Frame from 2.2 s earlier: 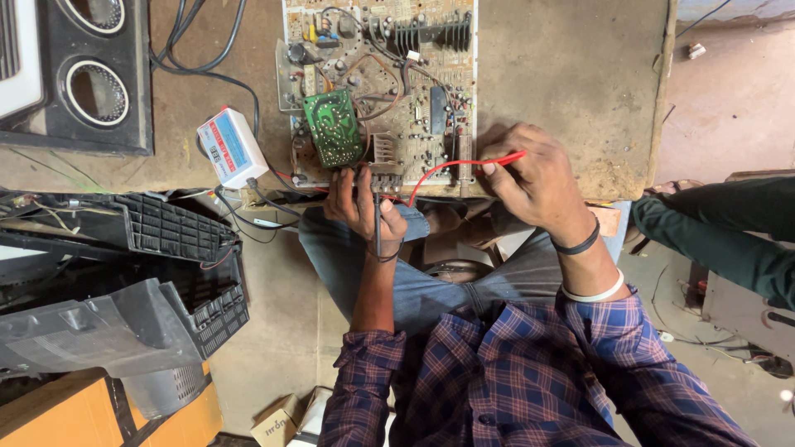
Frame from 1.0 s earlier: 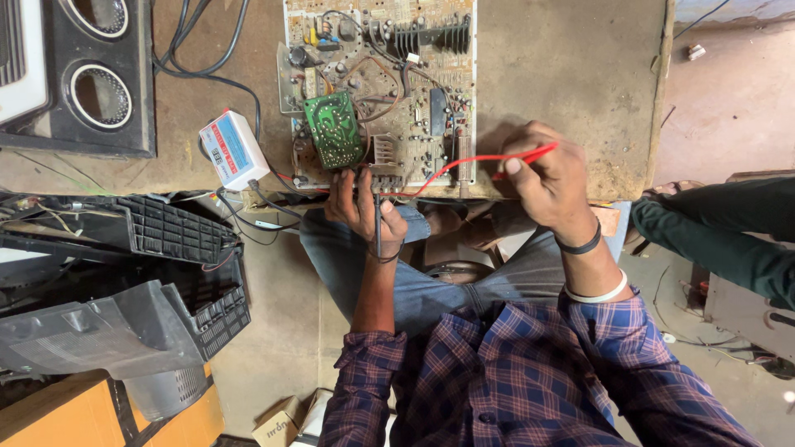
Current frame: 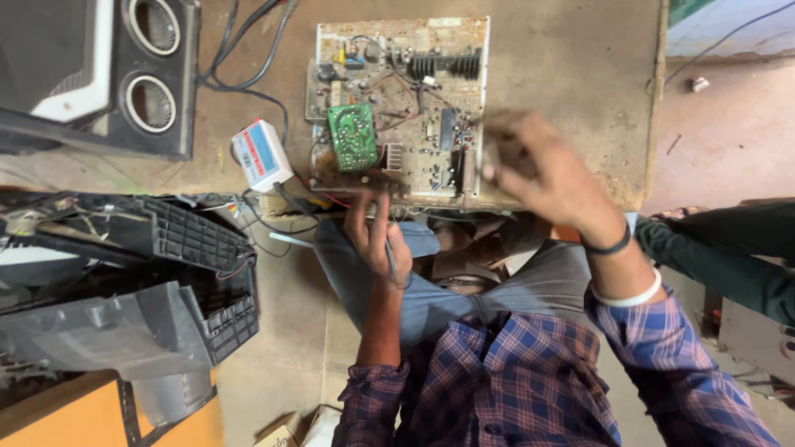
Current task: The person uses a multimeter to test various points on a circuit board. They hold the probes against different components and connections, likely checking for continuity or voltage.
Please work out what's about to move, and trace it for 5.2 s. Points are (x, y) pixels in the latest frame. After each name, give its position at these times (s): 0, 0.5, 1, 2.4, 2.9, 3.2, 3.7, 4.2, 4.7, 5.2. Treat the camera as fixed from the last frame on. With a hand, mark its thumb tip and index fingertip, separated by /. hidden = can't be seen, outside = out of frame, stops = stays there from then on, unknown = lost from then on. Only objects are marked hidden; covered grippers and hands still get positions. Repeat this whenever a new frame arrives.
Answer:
large beige circuit board: (399, 108) (399, 106) (393, 87) (390, 55) (425, 86) (429, 99) (434, 103) stops
small green circuit board with wires: (353, 138) (353, 138) (350, 138) (384, 193) (385, 194) (387, 194) (358, 187) (407, 175) (391, 190) (380, 200)
black test probe: (388, 248) (313, 215) (310, 214) (334, 188) (336, 191) (342, 193) (295, 190) (335, 178) (324, 183) (316, 193)
left hand: (392, 221)/(383, 195) (309, 193)/(303, 162) (303, 195)/(294, 167) (327, 175)/(321, 143) (330, 181)/(326, 150) (341, 178)/(337, 148) (284, 172)/(282, 141) (325, 155)/(322, 120) (313, 175)/(315, 138) (305, 182)/(309, 149)
right hand: (491, 173)/(490, 127) (443, 58)/(482, 36) (425, 26)/outside (463, 50)/outside (482, 59)/(510, 22) (498, 85)/(526, 48) (506, 237)/(504, 220) (446, 261)/(453, 224) (371, 252)/(368, 212) (357, 274)/(347, 248)

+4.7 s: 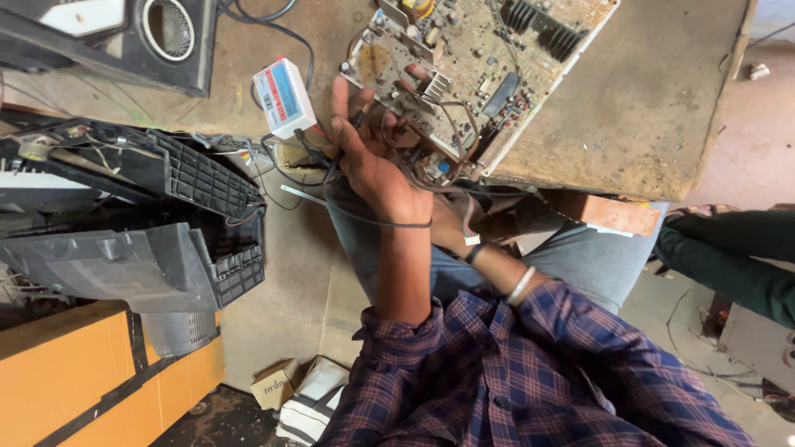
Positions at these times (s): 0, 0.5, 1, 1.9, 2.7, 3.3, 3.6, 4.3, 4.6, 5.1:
small green circuit board with wires: (417, 151) (405, 160) (430, 157) (385, 105) (401, 116) stops
red test probe: hidden hidden (529, 238) (576, 153) (547, 143) (546, 143) (543, 145) stops
black test probe: (347, 137) (336, 147) (373, 125) (334, 91) (362, 77) (377, 73) (411, 47) (411, 49) (411, 39) (426, 53)
left hand: (335, 127)/(340, 87) (326, 134)/(333, 98) (369, 112)/(378, 81) (332, 73)/(351, 36) (380, 65)/(390, 63) (396, 69)/(401, 65) (439, 50)/(432, 51) (438, 53)/(427, 51) (442, 50)/(429, 51) (452, 60)/(441, 60)
right hand: (386, 215)/(387, 173) (369, 235)/(361, 208) (514, 241)/(523, 231) (606, 151)/(568, 125) (533, 135)/(545, 135) (530, 135)/(542, 132) (526, 137)/(539, 133) stops

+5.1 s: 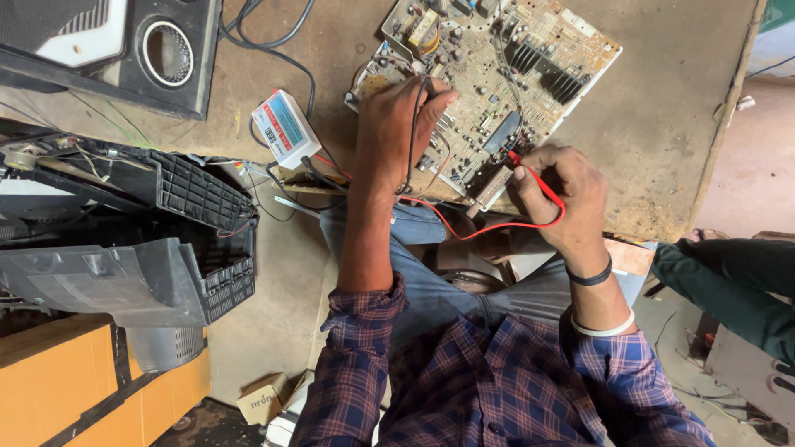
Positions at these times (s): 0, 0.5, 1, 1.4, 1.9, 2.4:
red test probe: (537, 178) (535, 179) (560, 164) (584, 181) (566, 194) (559, 196)
left hand: (453, 92)/(441, 91) (413, 112)/(390, 52) (333, 61)/(345, 46) (341, 65)/(355, 53) (347, 65)/(357, 54) (348, 63)/(358, 51)
right hand: (520, 171)/(534, 168) (519, 174)/(532, 169) (546, 161)/(553, 154) (571, 169)/(573, 167) (551, 185)/(556, 181) (550, 191)/(551, 186)

